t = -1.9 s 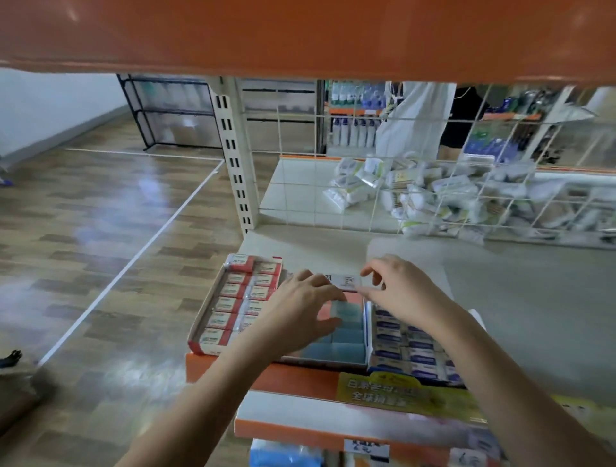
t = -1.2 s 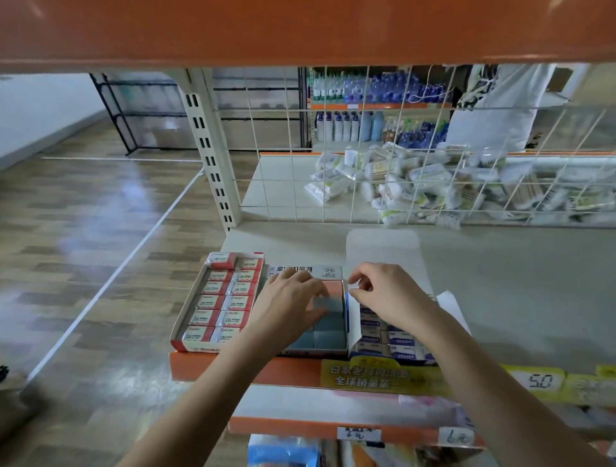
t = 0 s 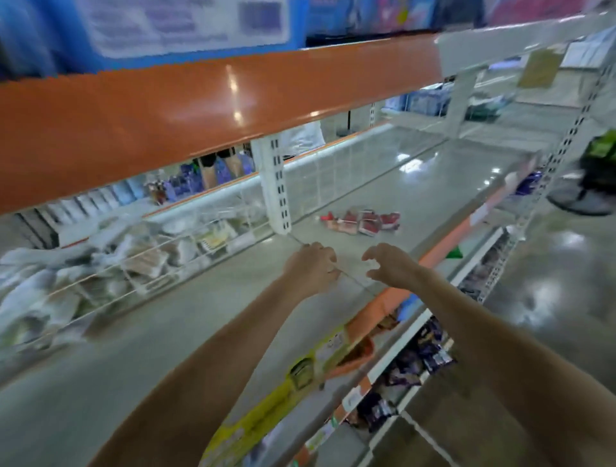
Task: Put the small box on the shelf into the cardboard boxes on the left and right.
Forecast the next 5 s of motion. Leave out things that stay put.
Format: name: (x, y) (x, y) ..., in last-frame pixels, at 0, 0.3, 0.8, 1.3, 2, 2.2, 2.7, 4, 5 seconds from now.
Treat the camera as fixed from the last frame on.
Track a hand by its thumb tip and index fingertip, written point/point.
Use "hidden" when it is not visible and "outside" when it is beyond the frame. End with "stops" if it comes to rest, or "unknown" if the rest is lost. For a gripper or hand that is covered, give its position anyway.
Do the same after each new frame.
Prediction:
pink eraser: hidden hidden (347, 229) (290, 251) outside outside outside outside outside
small red and white box: (369, 227) (369, 227) (369, 225) (322, 244) outside outside outside outside outside
left hand: (339, 269)/(333, 256) (349, 236)/(346, 223) (349, 232)/(345, 219) (288, 256)/(290, 256) outside outside outside unknown
right hand: (365, 272)/(362, 256) (380, 239)/(377, 225) (368, 227)/(366, 221) (325, 244)/(321, 245) outside outside outside outside outside

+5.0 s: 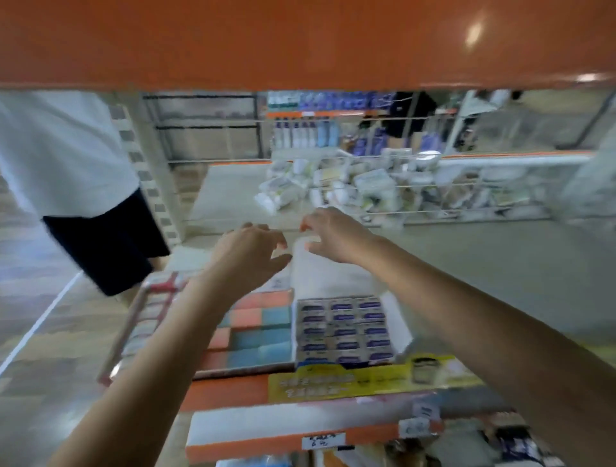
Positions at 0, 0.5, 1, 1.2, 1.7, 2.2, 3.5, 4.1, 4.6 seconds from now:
pink eraser: outside outside outside outside outside outside (179, 318) (123, 315) (117, 316)
small red and white box: hidden hidden hidden outside outside outside (221, 285) (156, 287) (153, 292)
left hand: (293, 251)/(290, 240) (573, 257)/(558, 235) outside outside outside (615, 231)/outside (165, 316)/(175, 315) (111, 315)/(121, 310) (107, 317)/(116, 311)
right hand: (305, 240)/(301, 225) (579, 272)/(577, 254) outside outside outside outside (225, 276)/(226, 279) (162, 281)/(168, 278) (161, 294)/(155, 274)

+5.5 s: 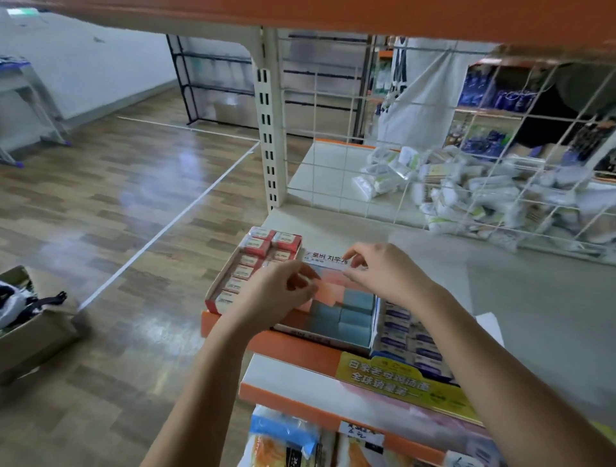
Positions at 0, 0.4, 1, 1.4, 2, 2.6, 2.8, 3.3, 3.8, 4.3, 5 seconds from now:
pink eraser: (323, 292) (329, 300) (328, 300) (328, 308) stops
light blue eraser: outside outside outside outside outside outside outside outside outside outside (553, 327)
left hand: (318, 284)/(322, 279) (322, 296)/(329, 289) (332, 315)/(335, 300) (442, 269)/(443, 258) outside outside outside outside outside outside (531, 327)/(552, 335)
right hand: (343, 268)/(341, 254) (361, 281)/(362, 272) (365, 284)/(362, 277) (452, 273)/(449, 256) outside outside outside outside outside outside outside

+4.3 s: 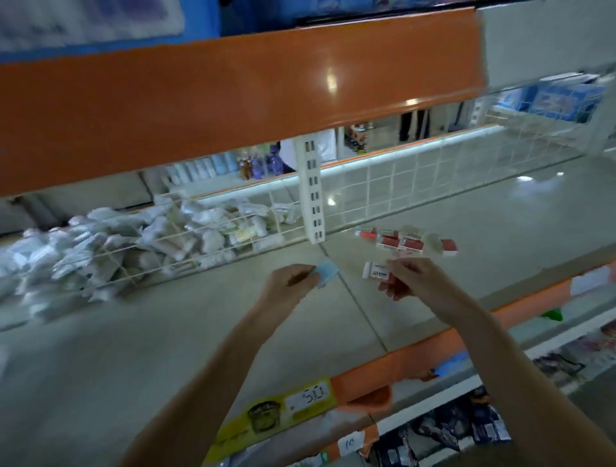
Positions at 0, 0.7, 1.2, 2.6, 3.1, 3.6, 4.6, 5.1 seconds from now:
light blue eraser: (325, 272) outside outside outside stops
small red and white box: (378, 272) outside outside outside outside outside stops
left hand: (316, 273)/(323, 274) outside outside outside outside outside (336, 287)/(339, 265) (359, 240)/(363, 221)
right hand: (385, 262)/(378, 278) outside outside outside outside outside (386, 298)/(392, 276) (442, 253)/(455, 241)

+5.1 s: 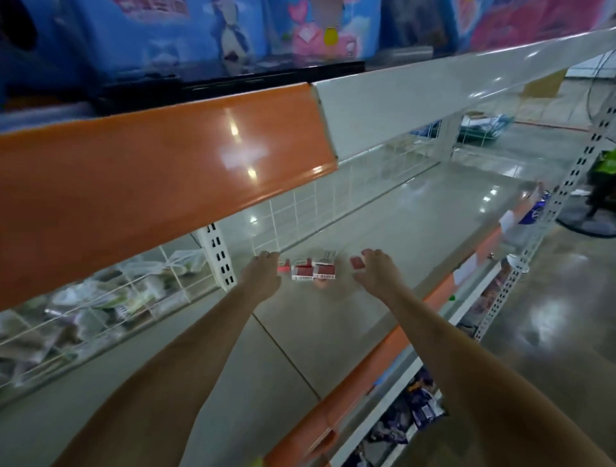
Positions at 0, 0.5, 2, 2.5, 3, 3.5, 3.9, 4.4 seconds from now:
small red and white box: (357, 262) (352, 258) outside hidden hidden hidden hidden hidden
left hand: (275, 276)/(276, 254) (280, 272)/(271, 266) unknown
right hand: (354, 272)/(363, 257) (348, 259)/(355, 261) unknown

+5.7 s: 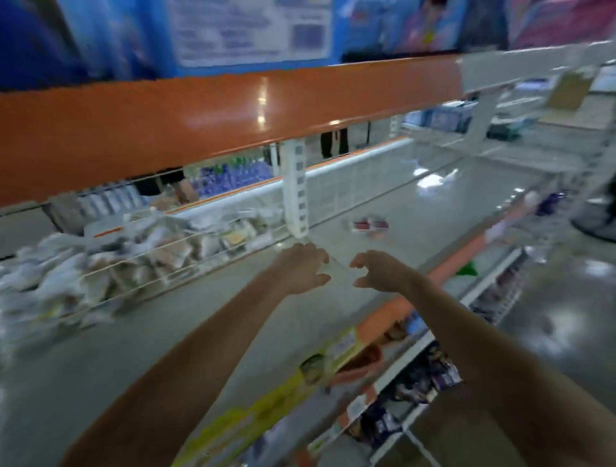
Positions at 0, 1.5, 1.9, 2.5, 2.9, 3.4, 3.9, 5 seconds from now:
small red and white box: (361, 225) (298, 253) (127, 344) outside hidden outside hidden hidden
small red and white box: (379, 225) (323, 246) (172, 325) outside outside outside outside outside
left hand: (330, 274)/(328, 256) (284, 260)/(289, 266) (116, 342)/(128, 351) outside outside outside outside outside
right hand: (351, 282)/(350, 263) (322, 255)/(316, 249) (182, 315)/(178, 330) outside outside outside outside outside

